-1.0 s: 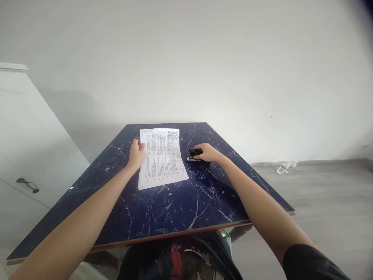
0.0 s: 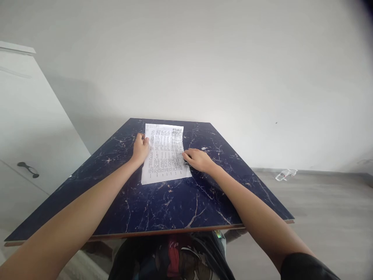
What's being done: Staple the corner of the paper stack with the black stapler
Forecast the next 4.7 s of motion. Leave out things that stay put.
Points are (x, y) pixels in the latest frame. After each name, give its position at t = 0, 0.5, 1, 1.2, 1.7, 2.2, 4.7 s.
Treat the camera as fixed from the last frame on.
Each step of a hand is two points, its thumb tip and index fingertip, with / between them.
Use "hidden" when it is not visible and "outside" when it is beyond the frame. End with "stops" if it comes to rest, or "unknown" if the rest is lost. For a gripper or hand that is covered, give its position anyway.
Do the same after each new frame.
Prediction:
stack of printed paper: (165, 153) (165, 153) (164, 153) (164, 158) (165, 163) (183, 182) (157, 183)
black stapler with orange button: (191, 159) (191, 161) (194, 161) (194, 161) (180, 158) (202, 183) (164, 163)
left hand: (147, 139)/(147, 138) (146, 139)/(146, 139) (147, 139)/(147, 139) (147, 143)/(147, 143) (150, 152)/(144, 145) (149, 146)/(144, 145) (129, 129)/(127, 136)
right hand: (183, 153)/(189, 162) (183, 155)/(188, 163) (179, 160)/(185, 161) (187, 165)/(189, 162) (181, 159)/(182, 156) (202, 185)/(203, 181) (159, 159)/(154, 157)

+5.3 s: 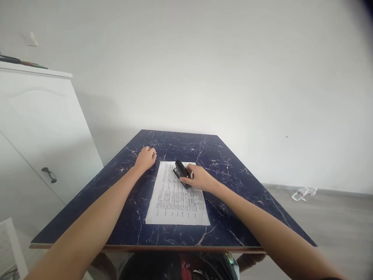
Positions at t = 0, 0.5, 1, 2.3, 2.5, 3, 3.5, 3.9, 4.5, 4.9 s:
stack of printed paper: (178, 192) (186, 197) (180, 194) stops
black stapler with orange button: (182, 173) (185, 171) (184, 171) (185, 171) (184, 171) (184, 165) (186, 162) (184, 174) stops
small strip of staples: hidden hidden hidden hidden hidden hidden hidden (175, 153) (185, 164) (216, 163)
left hand: (156, 156)/(156, 155) (154, 157)/(154, 159) (154, 155)/(158, 156) (151, 140)/(163, 147) (155, 143)/(166, 152) (168, 152)/(172, 158) (170, 159)/(170, 160) (178, 155)/(175, 150) (185, 163)/(182, 159) (150, 159)/(152, 158)
right hand: (183, 177)/(187, 175) (193, 171)/(189, 167) (191, 173)/(189, 169) (198, 172)/(190, 167) (197, 167)/(192, 165) (192, 169)/(184, 165) (193, 167)/(187, 161) (185, 179)/(185, 168) (191, 164)/(187, 164) (218, 164)/(217, 163)

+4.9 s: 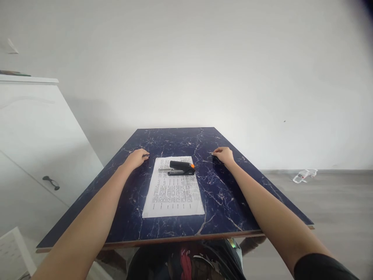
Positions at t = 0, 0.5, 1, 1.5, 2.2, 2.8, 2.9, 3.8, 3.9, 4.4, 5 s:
stack of printed paper: (174, 187) (174, 187) (174, 187) (174, 187) (174, 187) (174, 187) (174, 187) (174, 183) (170, 177) (161, 168) (162, 169)
black stapler with orange button: (182, 168) (182, 168) (182, 168) (182, 168) (181, 168) (181, 167) (181, 167) (202, 154) (202, 154) (197, 168) (192, 170)
small strip of staples: (147, 156) (164, 156) (167, 166) (166, 168) hidden hidden hidden hidden hidden hidden hidden
left hand: (147, 157)/(150, 156) (164, 157)/(164, 160) (168, 169)/(166, 170) (168, 171)/(167, 173) (159, 173)/(162, 171) (175, 169)/(168, 169) (175, 167)/(168, 169) (169, 160)/(169, 156) (164, 154)/(165, 154) (153, 148)/(154, 147) (155, 149)/(155, 147)
right hand: (214, 154)/(214, 154) (197, 155)/(195, 156) (194, 160)/(192, 161) (193, 161)/(191, 163) (187, 159)/(185, 162) (180, 170)/(178, 166) (180, 170)/(178, 166) (202, 155)/(202, 151) (202, 156)/(201, 152) (196, 171)/(192, 168) (187, 157)/(191, 167)

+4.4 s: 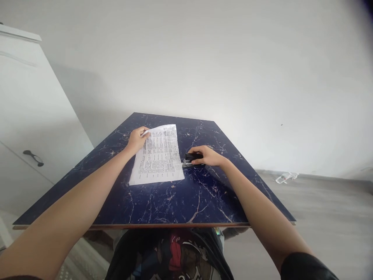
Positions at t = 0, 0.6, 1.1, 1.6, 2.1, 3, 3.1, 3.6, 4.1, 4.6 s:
stack of printed paper: (159, 155) (161, 155) (162, 156) (162, 155) (163, 155) (162, 155) (162, 156) (160, 159) (161, 164) (211, 178)
black stapler with orange button: (194, 159) (190, 160) (189, 161) (188, 161) (188, 161) (189, 164) (189, 160) (202, 155) (170, 161) (223, 180)
left hand: (150, 134)/(151, 132) (152, 135)/(152, 133) (153, 135)/(155, 133) (153, 135)/(155, 133) (153, 134)/(154, 132) (154, 135)/(154, 133) (154, 135)/(154, 133) (152, 138)/(154, 137) (154, 142)/(153, 136) (155, 142)/(154, 140)
right hand: (193, 162)/(189, 158) (186, 147)/(188, 158) (184, 150)/(188, 160) (184, 151)/(188, 161) (183, 152)/(188, 161) (180, 155)/(185, 164) (182, 152)/(185, 162) (198, 156)/(199, 154) (168, 163)/(168, 156) (220, 181)/(221, 175)

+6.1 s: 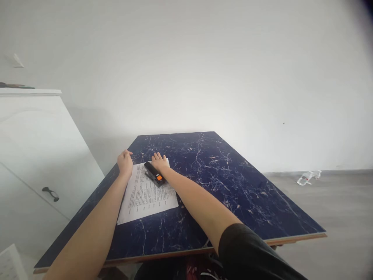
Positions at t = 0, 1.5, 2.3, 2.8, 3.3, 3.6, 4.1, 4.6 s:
stack of printed paper: (148, 191) (189, 194) stops
black stapler with orange button: (154, 174) (187, 171) (182, 166) (182, 161) (186, 171) stops
small strip of staples: hidden hidden hidden (162, 179) (161, 176) (161, 174) (178, 160) hidden
right hand: (151, 163)/(151, 157) (189, 172)/(183, 171) (187, 170)/(180, 166) (189, 165)/(182, 161) (184, 176)/(186, 172) (181, 172)/(183, 164) (181, 166)/(177, 162) (207, 157)/(205, 156)

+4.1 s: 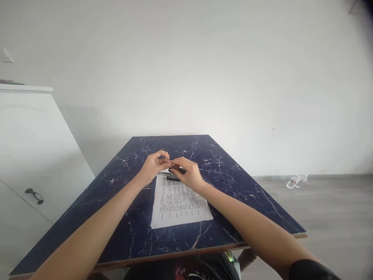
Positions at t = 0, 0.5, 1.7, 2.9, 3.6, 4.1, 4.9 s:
small strip of staples: hidden hidden (154, 165) (164, 169) hidden hidden hidden
left hand: (172, 164)/(167, 161) (153, 166)/(155, 162) (151, 168)/(155, 166) (165, 169)/(165, 169) (164, 174)/(164, 175) stops
right hand: (173, 168)/(169, 164) (201, 160)/(198, 159) (183, 161)/(182, 166) (181, 164)/(182, 170) stops

